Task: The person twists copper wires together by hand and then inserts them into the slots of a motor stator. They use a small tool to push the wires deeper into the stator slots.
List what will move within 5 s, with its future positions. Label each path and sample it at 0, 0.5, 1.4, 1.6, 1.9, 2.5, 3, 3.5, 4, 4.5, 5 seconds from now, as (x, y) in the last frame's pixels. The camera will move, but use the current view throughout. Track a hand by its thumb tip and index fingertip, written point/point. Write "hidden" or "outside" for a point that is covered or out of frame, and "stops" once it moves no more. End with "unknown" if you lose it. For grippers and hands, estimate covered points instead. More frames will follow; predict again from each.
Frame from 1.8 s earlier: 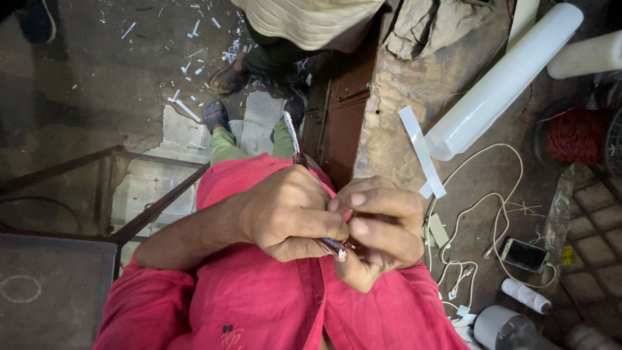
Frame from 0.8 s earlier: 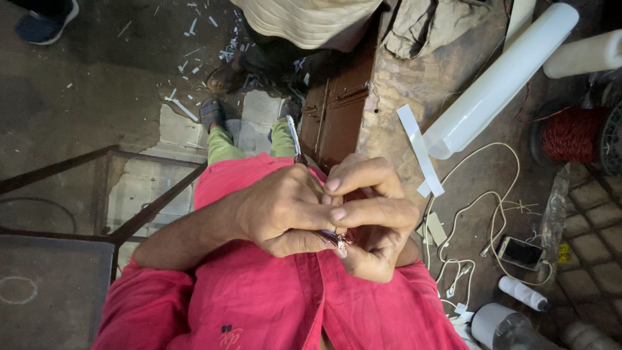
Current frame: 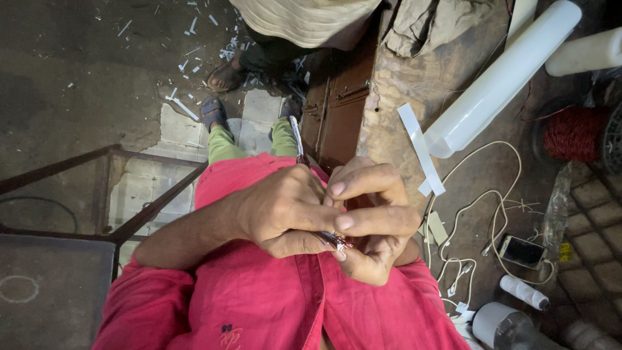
left hand: (334, 251)/(351, 232) (334, 252)/(334, 237) (333, 248)/(348, 230) (333, 247)/(339, 234) (332, 247)/(338, 235) (331, 247)/(339, 233) (331, 248)/(337, 238) stops
right hand: (337, 248)/(344, 220) (336, 250)/(346, 233) (337, 248)/(341, 216) (337, 247)/(345, 216) (336, 249)/(350, 234) (332, 252)/(354, 227) (338, 257)/(357, 231) (341, 260)/(354, 226) (334, 281)/(349, 252) (333, 291)/(345, 255) (332, 296)/(346, 255)

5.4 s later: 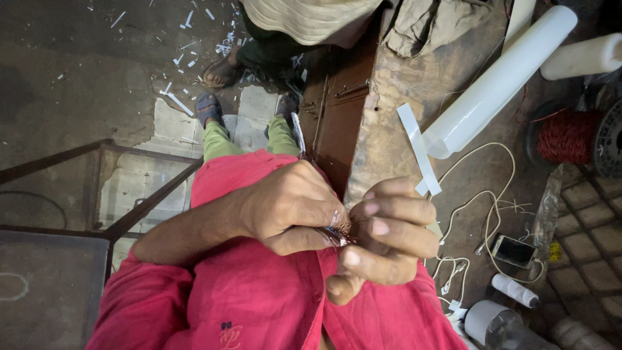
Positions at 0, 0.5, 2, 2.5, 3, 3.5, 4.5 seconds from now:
right hand: (331, 295)/(349, 256) (335, 309)/(348, 266) (340, 293)/(358, 246) (334, 297)/(351, 252) (318, 301)/(338, 266) (318, 300)/(338, 261) (326, 300)/(350, 258)

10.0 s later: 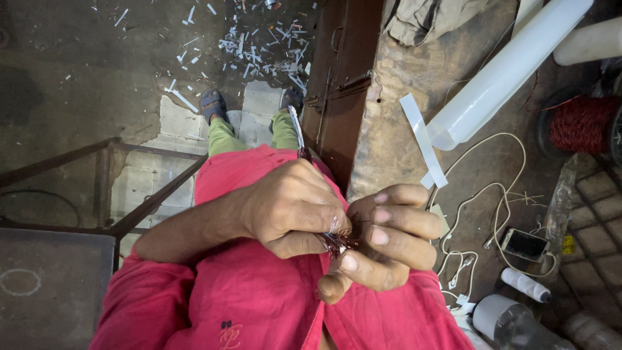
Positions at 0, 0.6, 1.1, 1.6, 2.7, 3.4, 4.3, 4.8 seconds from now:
bundle of copper wires: (333, 242) (334, 242) (333, 243) (334, 243) (336, 242) (335, 241) (319, 173) (232, 53)
left hand: (338, 250)/(340, 233) (339, 250)/(338, 232) (337, 250)/(338, 234) (339, 250)/(339, 234) (340, 250)/(340, 232) (340, 249)/(339, 232) (332, 187)/(337, 180) (228, 44)/(225, 30)
right hand: (321, 301)/(346, 263) (319, 299)/(344, 262) (320, 302)/(344, 263) (322, 303)/(345, 263) (326, 303)/(349, 258) (325, 302)/(349, 257) (323, 221)/(356, 166) (260, 87)/(246, 46)

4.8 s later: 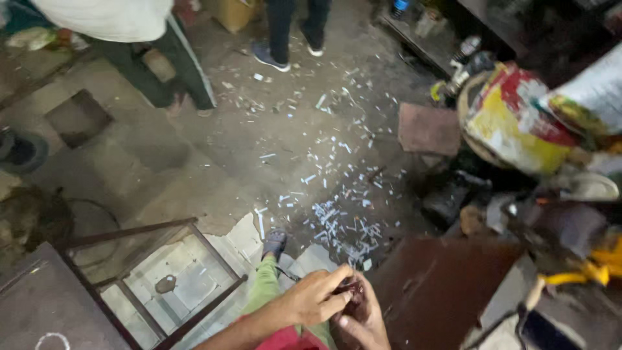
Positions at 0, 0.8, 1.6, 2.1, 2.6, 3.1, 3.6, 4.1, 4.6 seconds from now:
bundle of copper wires: (342, 288) (269, 136) outside outside outside outside outside outside outside
left hand: (348, 297)/(351, 282) (307, 151)/(301, 152) outside outside outside outside outside outside outside
right hand: (345, 320)/(350, 275) (317, 150)/(310, 149) outside outside outside outside outside outside outside

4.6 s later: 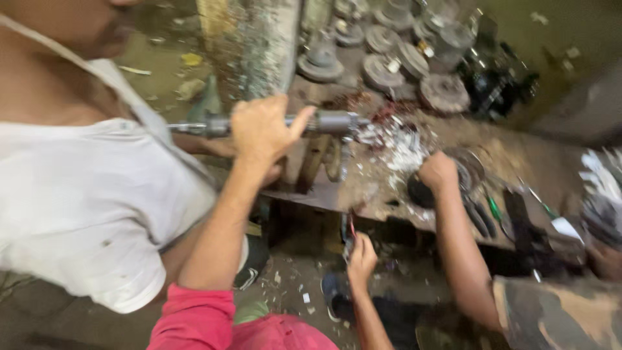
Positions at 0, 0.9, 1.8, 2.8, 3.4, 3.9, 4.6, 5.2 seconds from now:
bundle of copper wires: (351, 228) (370, 126) (386, 119) stops
dark gray cylindrical motor stator: (447, 177) (447, 177) (447, 177) (447, 177) (447, 177) (447, 177) (454, 211) (442, 228)
left hand: (312, 111)/(280, 114) (300, 109)/(274, 111) (295, 110)/(275, 113) (267, 117)/(258, 112) (271, 114)/(264, 105) (274, 105)/(286, 100) (271, 117)/(265, 109) (300, 108)/(276, 114)
right hand: (359, 238)/(354, 236) (358, 156)/(369, 149) (334, 314)/(337, 314) (308, 289)/(308, 280) (317, 292)/(319, 280) (385, 265)/(391, 259) (476, 222)/(456, 222) (458, 239)/(458, 229)

